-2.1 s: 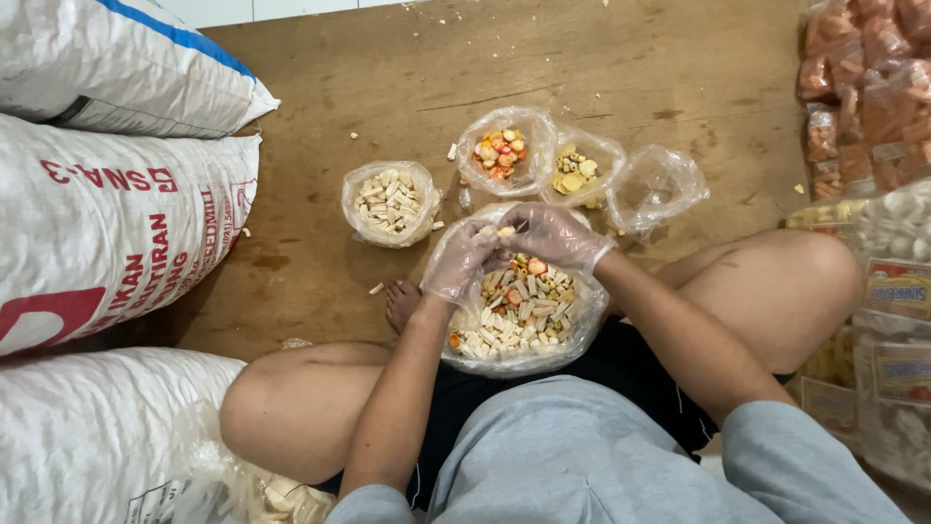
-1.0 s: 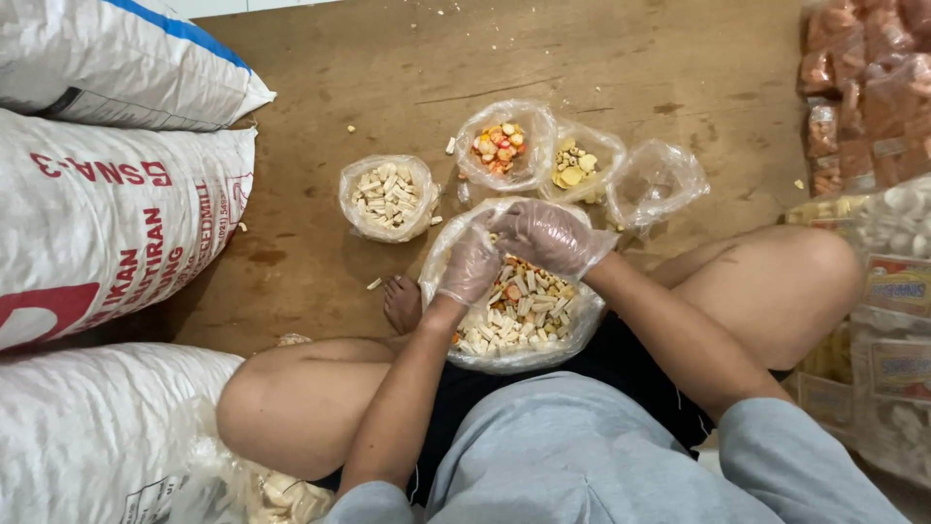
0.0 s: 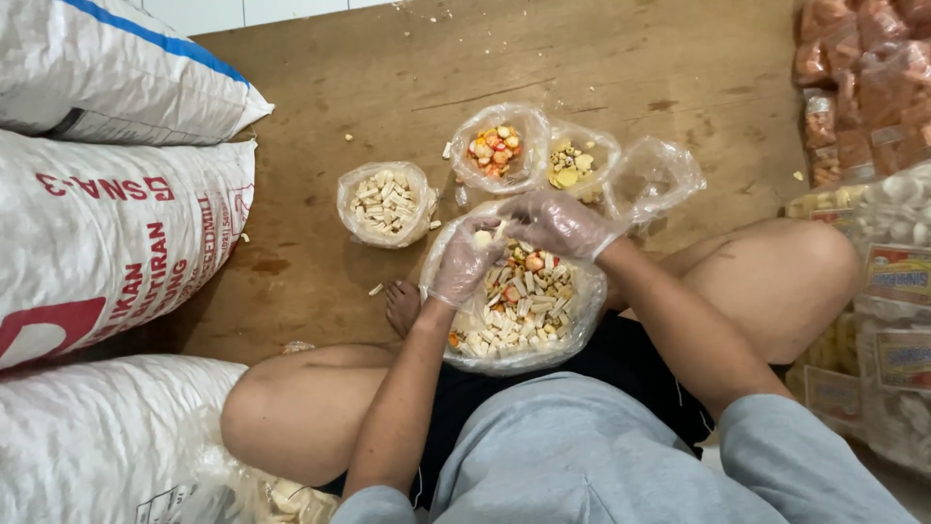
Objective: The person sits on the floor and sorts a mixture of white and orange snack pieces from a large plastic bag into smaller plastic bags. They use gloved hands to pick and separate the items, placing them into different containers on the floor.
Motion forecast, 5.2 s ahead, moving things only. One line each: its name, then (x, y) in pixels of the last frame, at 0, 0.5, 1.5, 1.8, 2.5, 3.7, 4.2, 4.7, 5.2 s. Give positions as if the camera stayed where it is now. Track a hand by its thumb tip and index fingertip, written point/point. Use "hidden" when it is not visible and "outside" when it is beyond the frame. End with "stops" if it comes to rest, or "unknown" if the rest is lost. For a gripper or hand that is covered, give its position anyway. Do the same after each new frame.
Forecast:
left hand: (505, 242)/(494, 220) (507, 249)/(500, 234) (409, 198)/(418, 197) (483, 275)/(475, 273) (484, 293)/(477, 296) (487, 296)/(477, 293) (500, 300)/(484, 292) (504, 299)/(486, 292) (479, 234)/(479, 220)
right hand: (502, 229)/(496, 212) (508, 253)/(508, 238) (506, 282)/(501, 259) (519, 280)/(515, 268) (506, 230)/(498, 231) (511, 284)/(511, 275) (509, 221)/(482, 221) (529, 235)/(491, 205) (512, 235)/(483, 212)

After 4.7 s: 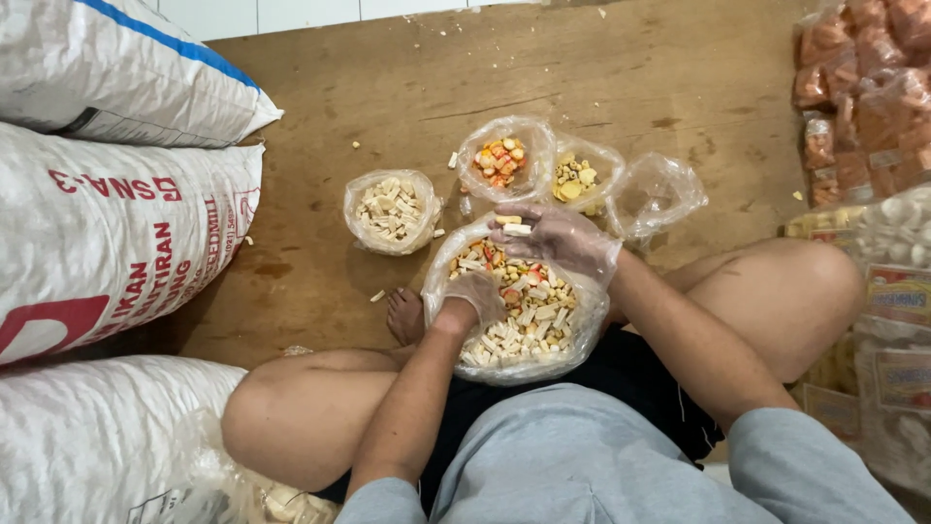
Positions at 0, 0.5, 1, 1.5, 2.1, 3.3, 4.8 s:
few white snack sticks: (512, 226) (500, 236) (487, 255) hidden hidden hidden hidden
left hand: (505, 306)/(488, 299) (483, 241)/(484, 226) (478, 221)/(486, 221) (373, 207)/(384, 215) (462, 224)/(455, 232) (425, 213)/(435, 214) (490, 264)/(490, 268)
right hand: (533, 242)/(497, 212) (517, 242)/(488, 219) (491, 247)/(485, 232) (499, 280)/(486, 253) (495, 284)/(490, 284) (506, 280)/(516, 260) (493, 264)/(500, 258)

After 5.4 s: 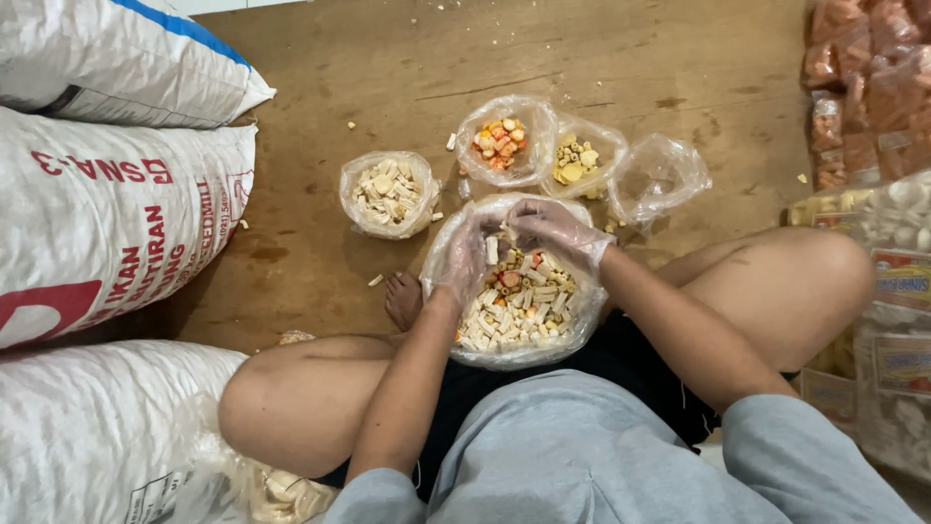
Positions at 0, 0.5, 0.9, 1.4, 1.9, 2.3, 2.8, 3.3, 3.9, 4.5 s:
few white snack pieces: (492, 250) (425, 208) hidden hidden hidden hidden hidden hidden hidden hidden
handful of yellowish snack pieces: hidden hidden hidden hidden hidden hidden hidden (526, 218) (519, 209) (548, 191)
handful of white snack sticks: hidden hidden hidden hidden hidden hidden hidden (490, 250) (476, 237) (476, 238)
left hand: (475, 214)/(496, 210) (395, 188)/(420, 189) (399, 184)/(411, 190) (483, 263)/(473, 267) (484, 255)/(475, 244) (481, 255)/(471, 250) (489, 284)/(478, 276) (496, 228)/(502, 224) (468, 214)/(477, 214) (469, 213)/(477, 214)
right hand: (504, 221)/(504, 226) (504, 221)/(502, 217) (503, 278)/(498, 244) (506, 261)/(497, 246) (502, 273)/(499, 256) (498, 273)/(503, 262) (513, 282)/(513, 270) (527, 191)/(508, 204) (534, 209)/(501, 185) (546, 179)/(529, 166)

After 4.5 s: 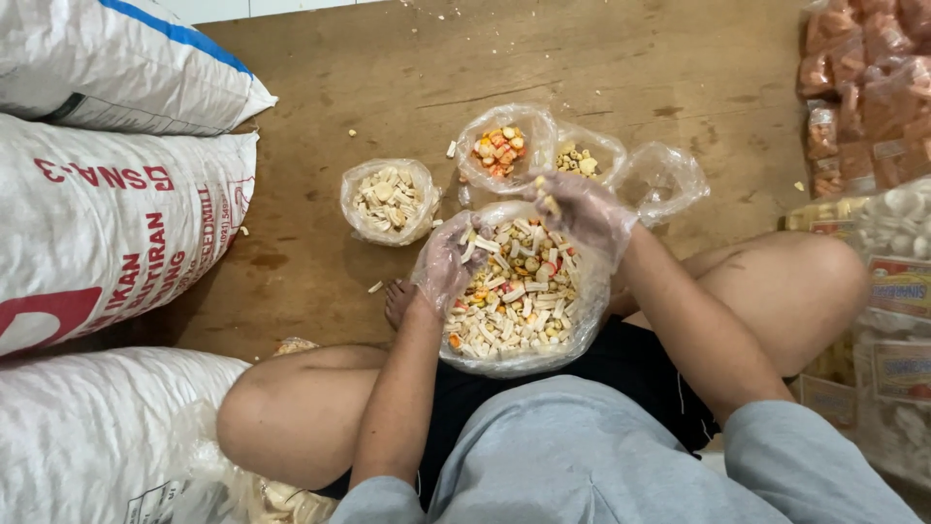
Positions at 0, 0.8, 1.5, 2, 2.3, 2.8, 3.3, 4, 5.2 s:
handful of yellowish snack pieces: (547, 199) (547, 180) (480, 203) hidden hidden hidden hidden hidden hidden
handful of white snack sticks: (476, 246) (472, 242) (457, 241) (446, 240) (461, 236) (425, 221) (396, 209) hidden hidden
left hand: (469, 221)/(477, 222) (466, 219)/(473, 221) (517, 265)/(522, 275) (440, 216)/(449, 213) (450, 210)/(460, 212) (467, 220)/(470, 223) (384, 199)/(393, 187) (366, 202)/(363, 206) (521, 225)/(514, 215)
right hand: (546, 188)/(528, 174) (554, 162)/(534, 150) (467, 182)/(461, 171) (425, 197)/(420, 168) (477, 246)/(474, 218) (453, 214)/(457, 199) (464, 215)/(455, 190) (499, 236)/(497, 223) (521, 211)/(518, 205)

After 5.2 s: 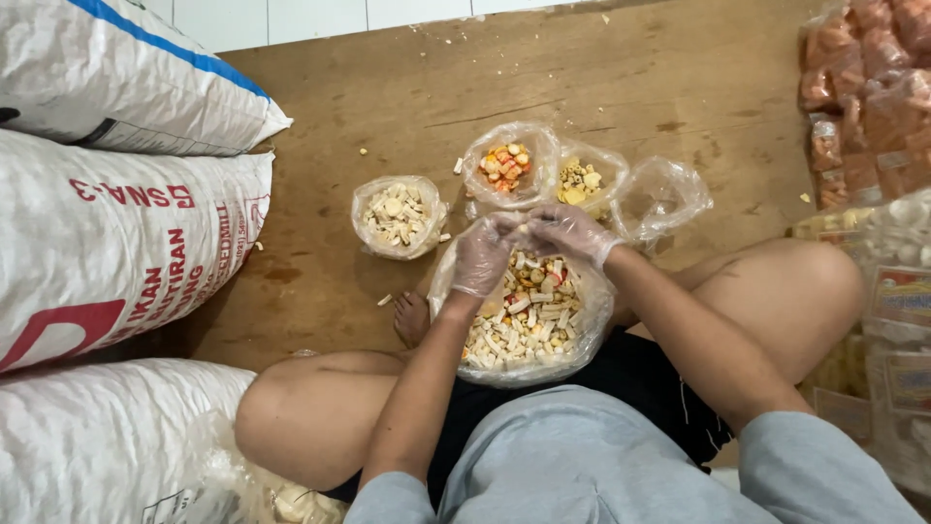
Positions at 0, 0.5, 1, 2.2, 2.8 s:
left hand: (527, 237)/(520, 228) (523, 287)/(507, 275) (531, 306)/(491, 284) (503, 292)/(492, 288) (502, 283)/(493, 283)
right hand: (527, 224)/(524, 219) (575, 194)/(575, 178) (516, 270)/(515, 256) (523, 271)/(522, 262) (509, 253)/(505, 253)

